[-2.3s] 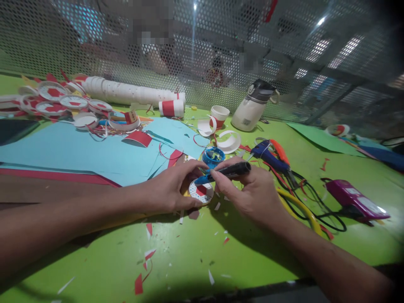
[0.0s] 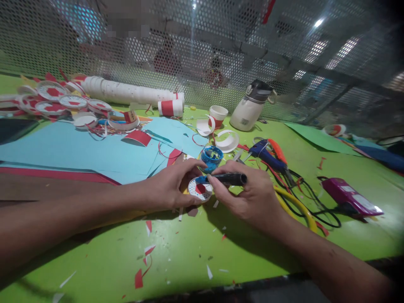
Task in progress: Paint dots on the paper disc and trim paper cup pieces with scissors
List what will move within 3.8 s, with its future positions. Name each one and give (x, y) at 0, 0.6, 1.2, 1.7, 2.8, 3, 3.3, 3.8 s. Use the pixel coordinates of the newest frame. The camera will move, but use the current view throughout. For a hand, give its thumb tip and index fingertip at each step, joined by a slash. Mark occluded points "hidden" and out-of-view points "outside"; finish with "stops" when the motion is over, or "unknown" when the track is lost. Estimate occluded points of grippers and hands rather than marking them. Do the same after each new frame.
black marker with blue painted tip: (221, 179) (228, 169) (226, 168) (225, 170) (230, 169) (228, 168) stops
right hand: (211, 180)/(212, 183) (221, 165)/(222, 175) (218, 167)/(220, 179) (216, 168)/(219, 180) (221, 165)/(223, 174) (220, 166)/(223, 177) (219, 166)/(221, 181) (217, 167)/(221, 179)

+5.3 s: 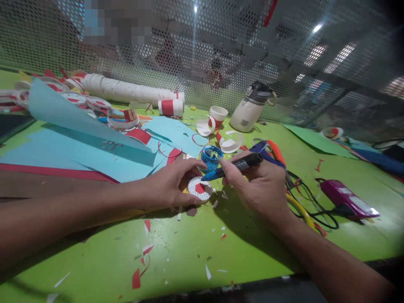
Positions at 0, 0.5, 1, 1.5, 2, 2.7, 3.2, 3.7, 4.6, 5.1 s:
black marker with blue painted tip: (232, 167) (260, 138) (224, 149) (227, 149) (250, 150) (227, 165) (225, 165) stops
right hand: (221, 164)/(224, 176) (255, 129)/(255, 136) (212, 149)/(213, 151) (215, 148)/(217, 152) (246, 137)/(244, 154) (217, 160)/(220, 169) (217, 161)/(220, 167) (215, 165)/(217, 171) (218, 162)/(220, 170) (216, 164)/(218, 170)

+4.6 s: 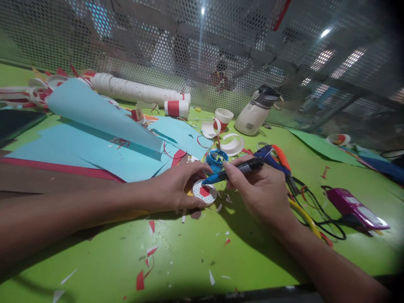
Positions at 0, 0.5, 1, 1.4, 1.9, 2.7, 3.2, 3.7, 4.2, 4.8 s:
black marker with blue painted tip: (232, 172) (231, 172) (227, 176) (237, 172) (230, 174) (225, 182) (246, 170) (233, 174) (231, 174) (229, 176)
right hand: (225, 166)/(226, 174) (223, 169)/(224, 174) (215, 175)/(219, 179) (229, 165)/(230, 173) (221, 170)/(224, 178) (214, 181)/(215, 185) (234, 164)/(235, 173) (224, 170)/(226, 177) (222, 171)/(224, 178) (219, 173)/(222, 181)

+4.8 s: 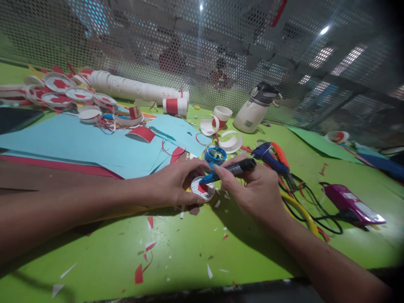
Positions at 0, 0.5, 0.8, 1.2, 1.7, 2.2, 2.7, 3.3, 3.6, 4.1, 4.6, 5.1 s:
black marker with blue painted tip: (227, 172) (243, 164) (233, 167) (230, 168) (229, 173) (233, 170) (253, 157) (268, 129) (238, 137) (227, 146) (279, 133) (235, 160)
left hand: (211, 200)/(214, 180) (213, 200)/(213, 174) (212, 199)/(213, 177) (213, 199)/(216, 176) (212, 200)/(214, 179) (214, 200)/(214, 177) (210, 202)/(211, 174) stops
right hand: (216, 169)/(220, 177) (231, 157)/(232, 169) (224, 161)/(226, 171) (220, 164)/(224, 172) (217, 170)/(222, 176) (226, 165)/(229, 172) (246, 146)/(247, 154) (279, 123)/(263, 129) (236, 129)/(242, 148) (220, 144)/(224, 152) (283, 119)/(282, 135) (229, 154)/(232, 166)

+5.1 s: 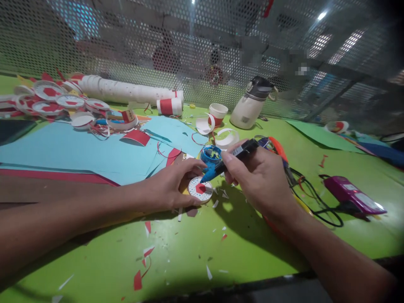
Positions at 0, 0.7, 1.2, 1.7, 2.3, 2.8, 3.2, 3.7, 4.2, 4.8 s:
black marker with blue painted tip: (229, 161) (220, 165) (220, 165) (223, 165) (219, 167) (217, 170) (226, 166) (230, 161) (222, 169) (215, 173)
right hand: (222, 155)/(226, 167) (214, 161)/(218, 167) (216, 159)/(223, 172) (217, 159)/(224, 170) (213, 163)/(217, 170) (209, 169)/(215, 176) (218, 161)/(223, 170) (223, 156)/(230, 170) (214, 166)/(219, 179) (207, 172)/(212, 178)

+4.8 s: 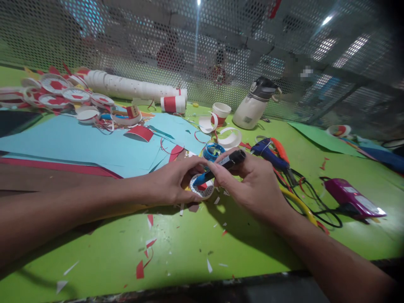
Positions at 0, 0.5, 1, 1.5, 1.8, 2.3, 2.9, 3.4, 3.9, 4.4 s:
black marker with blue painted tip: (218, 168) (219, 166) (240, 154) (255, 137) (270, 128) (223, 143) (233, 139) (235, 140) (255, 152) (231, 159)
left hand: (210, 198)/(214, 177) (211, 197)/(215, 175) (209, 198)/(212, 170) (208, 199)/(210, 169) (210, 198)/(206, 173) (208, 198)/(204, 179) (204, 201)/(205, 175) (210, 198)/(207, 176) (206, 200)/(209, 164) (210, 196)/(214, 160)
right hand: (210, 167)/(215, 174) (214, 166)/(214, 172) (232, 145)/(234, 156) (259, 126)/(252, 133) (277, 116)/(275, 122) (215, 139)/(221, 147) (226, 133)/(232, 145) (229, 130)/(237, 145) (249, 142)/(248, 155) (223, 156)/(224, 161)

